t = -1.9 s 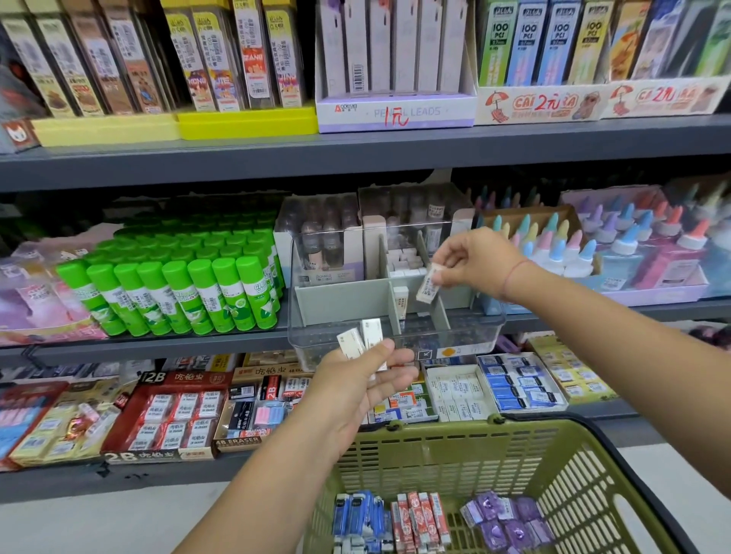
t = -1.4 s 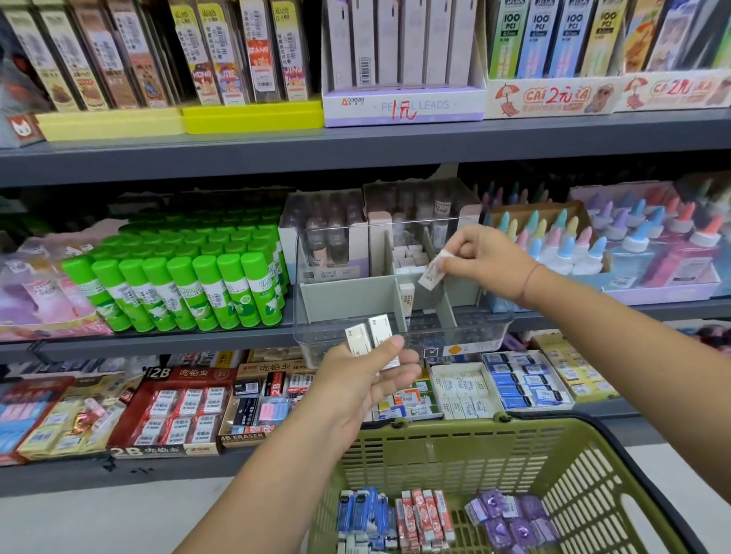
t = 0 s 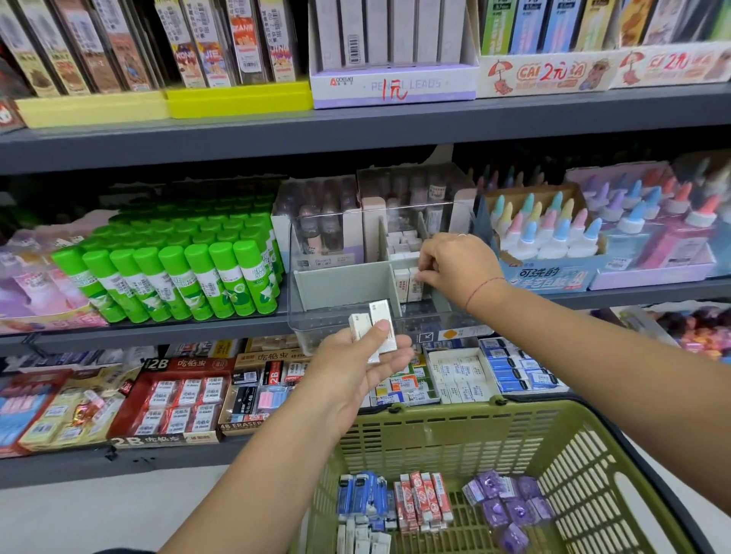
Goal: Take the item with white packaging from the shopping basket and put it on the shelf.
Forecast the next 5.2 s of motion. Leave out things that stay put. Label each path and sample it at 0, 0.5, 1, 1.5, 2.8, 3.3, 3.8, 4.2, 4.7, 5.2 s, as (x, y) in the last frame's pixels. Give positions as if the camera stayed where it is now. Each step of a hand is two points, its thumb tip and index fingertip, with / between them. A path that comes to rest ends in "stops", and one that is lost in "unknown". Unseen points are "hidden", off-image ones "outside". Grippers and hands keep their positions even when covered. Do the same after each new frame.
small white eraser: (383, 323) (396, 321) (455, 228) (396, 289) (391, 298) (433, 263) (428, 265) (418, 290) stops
small white eraser: (362, 331) (373, 331) (363, 327) (359, 303) (383, 305) (433, 270) (431, 269) (418, 293) stops
left hand: (389, 323)/(393, 325) (398, 322)/(404, 320) (375, 311)/(394, 319) (378, 298)/(388, 300) (387, 312)/(384, 305) (377, 320)/(372, 307) (371, 315)/(374, 310) (371, 315)/(375, 309) (348, 323)/(350, 314) (307, 451)/(301, 458)
right hand: (412, 269)/(420, 267) (387, 291)/(383, 303) (463, 222)/(446, 233) (408, 302)/(397, 285) (384, 277)/(386, 291) (434, 269)/(431, 263) (428, 260)/(425, 253) (410, 280)/(415, 267) (414, 265)/(424, 266) outside/(400, 538)

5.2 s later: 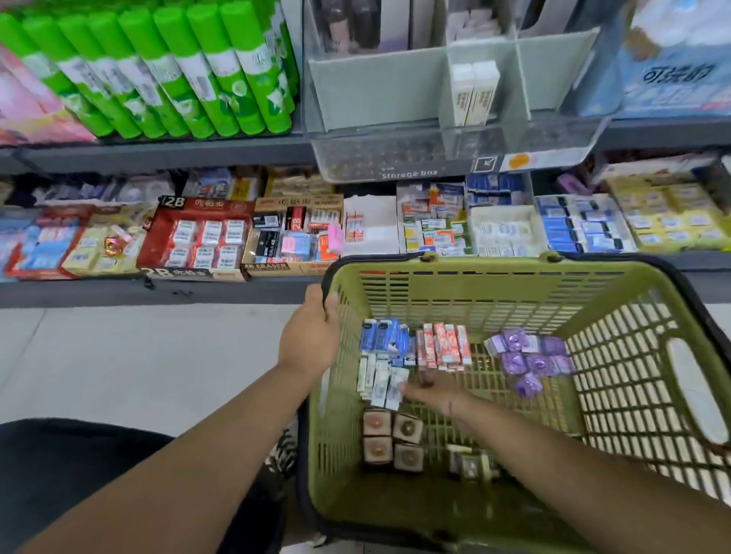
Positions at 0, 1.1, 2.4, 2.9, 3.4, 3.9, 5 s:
small white eraser: hidden hidden (456, 221) (452, 207) (537, 43) (471, 90) (468, 90)
small white eraser: hidden hidden hidden (443, 173) (416, 169) (427, 147) (510, 75)
small white eraser: hidden hidden hidden (415, 169) (374, 154) (396, 154) (396, 153)
small white eraser: hidden hidden hidden (392, 180) (357, 168) (371, 158) (373, 153)
left hand: (331, 291)/(325, 298) (330, 287)/(326, 304) (470, 187)/(483, 180) (450, 178)/(454, 175) (417, 150)/(424, 163) (438, 158)/(416, 151) (428, 161)/(423, 160)
right hand: (392, 384)/(418, 374) (373, 374)/(400, 378) (442, 229)/(464, 165) (440, 208)/(450, 188) (526, 68)/(544, 64) (466, 89)/(475, 70) (513, 65)/(515, 61)

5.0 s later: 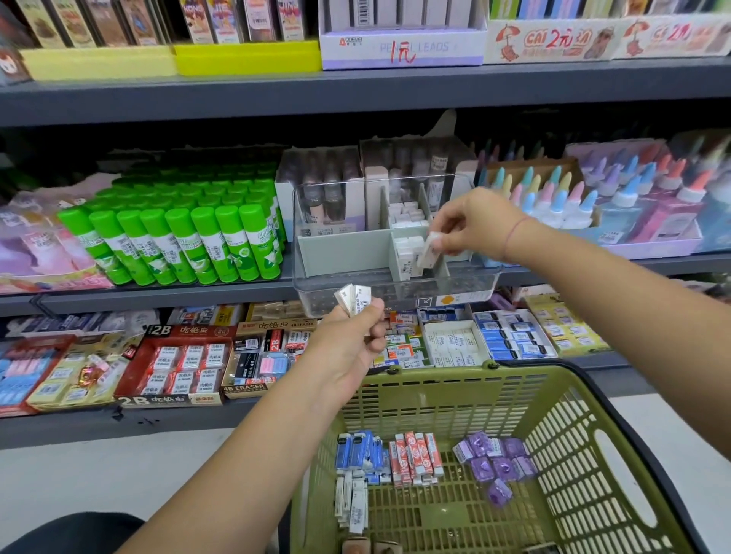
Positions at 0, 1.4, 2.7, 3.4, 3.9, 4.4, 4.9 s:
small white eraser: (431, 250) (419, 263) (419, 263) hidden hidden hidden hidden
small white eraser: (361, 300) (456, 232) (429, 253) hidden hidden hidden hidden
small white eraser: (345, 300) (367, 304) (384, 306) (452, 235) (436, 252) (431, 256) (432, 257)
left hand: (384, 305)/(380, 305) (375, 291)/(397, 299) (395, 305)/(408, 300) (358, 286)/(354, 274) (352, 287)/(356, 277) (350, 286)/(356, 276) (340, 286)/(342, 270)
right hand: (432, 245)/(433, 241) (444, 239)/(457, 241) (428, 233)/(431, 238) (446, 227)/(448, 235) (425, 250)/(431, 233) (424, 256)/(432, 237) (427, 262)/(435, 248)

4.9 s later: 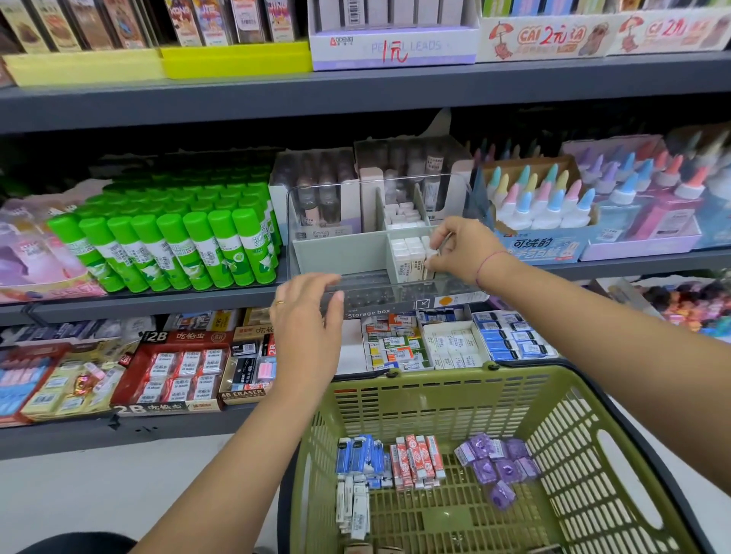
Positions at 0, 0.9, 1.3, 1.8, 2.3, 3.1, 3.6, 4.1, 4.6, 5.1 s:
small white eraser: hidden hidden hidden (372, 503) (407, 401) (419, 281) (404, 263) (401, 265) hidden hidden
small white eraser: hidden hidden hidden hidden hidden (388, 318) (385, 298) (390, 291) (428, 250) (419, 266)
small white eraser: hidden hidden hidden hidden hidden hidden hidden (363, 280) (371, 288) (382, 285)
left hand: (336, 290)/(338, 274) (311, 405)/(307, 413) (311, 404)/(308, 414) (315, 405)/(305, 406) (406, 350)/(412, 357) (393, 306)/(388, 301) (385, 287)/(388, 286) (389, 286)/(391, 280) (381, 283)/(387, 288) (384, 281)/(390, 288)
right hand: (425, 263)/(432, 249) (344, 503)/(369, 508) (334, 498)/(360, 510) (352, 505)/(372, 496) (393, 393)/(375, 390) (418, 299)/(408, 287) (400, 259)/(403, 252) (390, 239)/(394, 248) (434, 240)/(437, 235) (413, 267)/(414, 251)

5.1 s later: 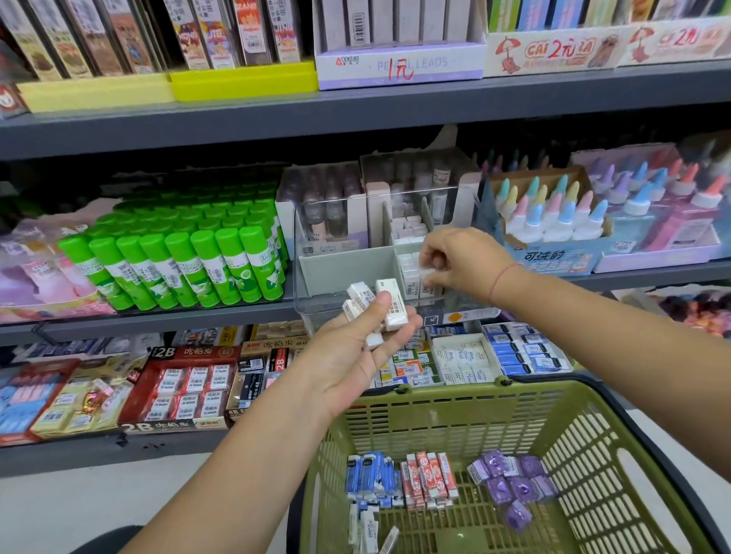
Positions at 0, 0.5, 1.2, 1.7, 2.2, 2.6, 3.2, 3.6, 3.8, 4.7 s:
small white eraser: (391, 304) (394, 299) (421, 281) (413, 283) hidden hidden hidden hidden hidden hidden
small white eraser: (363, 299) (365, 301) (376, 302) (392, 309) (428, 281) (431, 286) (430, 289) (429, 296) hidden hidden
small white eraser: (353, 312) (352, 313) (355, 315) (361, 321) (364, 315) (390, 309) (386, 302) (388, 300) (381, 283) (430, 276)
left hand: (393, 300)/(398, 305) (399, 307)/(402, 298) (393, 309)/(396, 309) (405, 316)/(401, 315) (398, 308)/(402, 308) (403, 302)/(405, 309) (388, 310)/(392, 303) (393, 310)/(394, 303) (394, 299)/(401, 296) (359, 304)/(364, 293)
right hand: (422, 282)/(423, 266) (396, 287)/(403, 300) (422, 274)/(413, 265) (407, 288)/(419, 275) (426, 272)/(425, 266) (433, 288)/(433, 279) (426, 284)/(434, 278) (412, 263)/(421, 267) (394, 313)/(398, 299) (424, 268)/(419, 256)

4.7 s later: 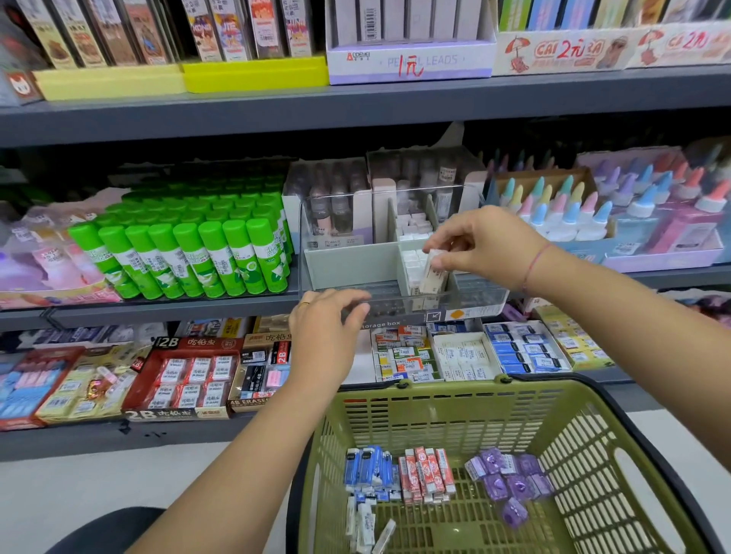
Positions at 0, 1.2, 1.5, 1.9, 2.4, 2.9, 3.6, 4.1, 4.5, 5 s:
bunch of small white erasers: (363, 524) (363, 524) (363, 524) (358, 506) (357, 506) (362, 510) (423, 442) (391, 385) (393, 371) (400, 364)
small white eraser: hidden hidden hidden hidden hidden hidden (413, 412) (455, 315) (462, 255) (451, 266)
left hand: (363, 298)/(368, 288) (344, 416)/(330, 397) (335, 420)/(312, 414) (335, 419)/(318, 424) (336, 418)/(319, 424) (339, 418)/(320, 420) (425, 380)/(430, 383) (406, 337)/(411, 348) (413, 333)/(413, 346) (418, 333)/(416, 346)
right hand: (428, 264)/(424, 252) (381, 477)/(390, 495) (370, 520)/(388, 521) (347, 512)/(368, 523) (345, 508)/(363, 519) (342, 514)/(369, 509) (416, 397)/(400, 407) (453, 325)/(444, 304) (456, 240)/(460, 230) (434, 260)/(439, 244)

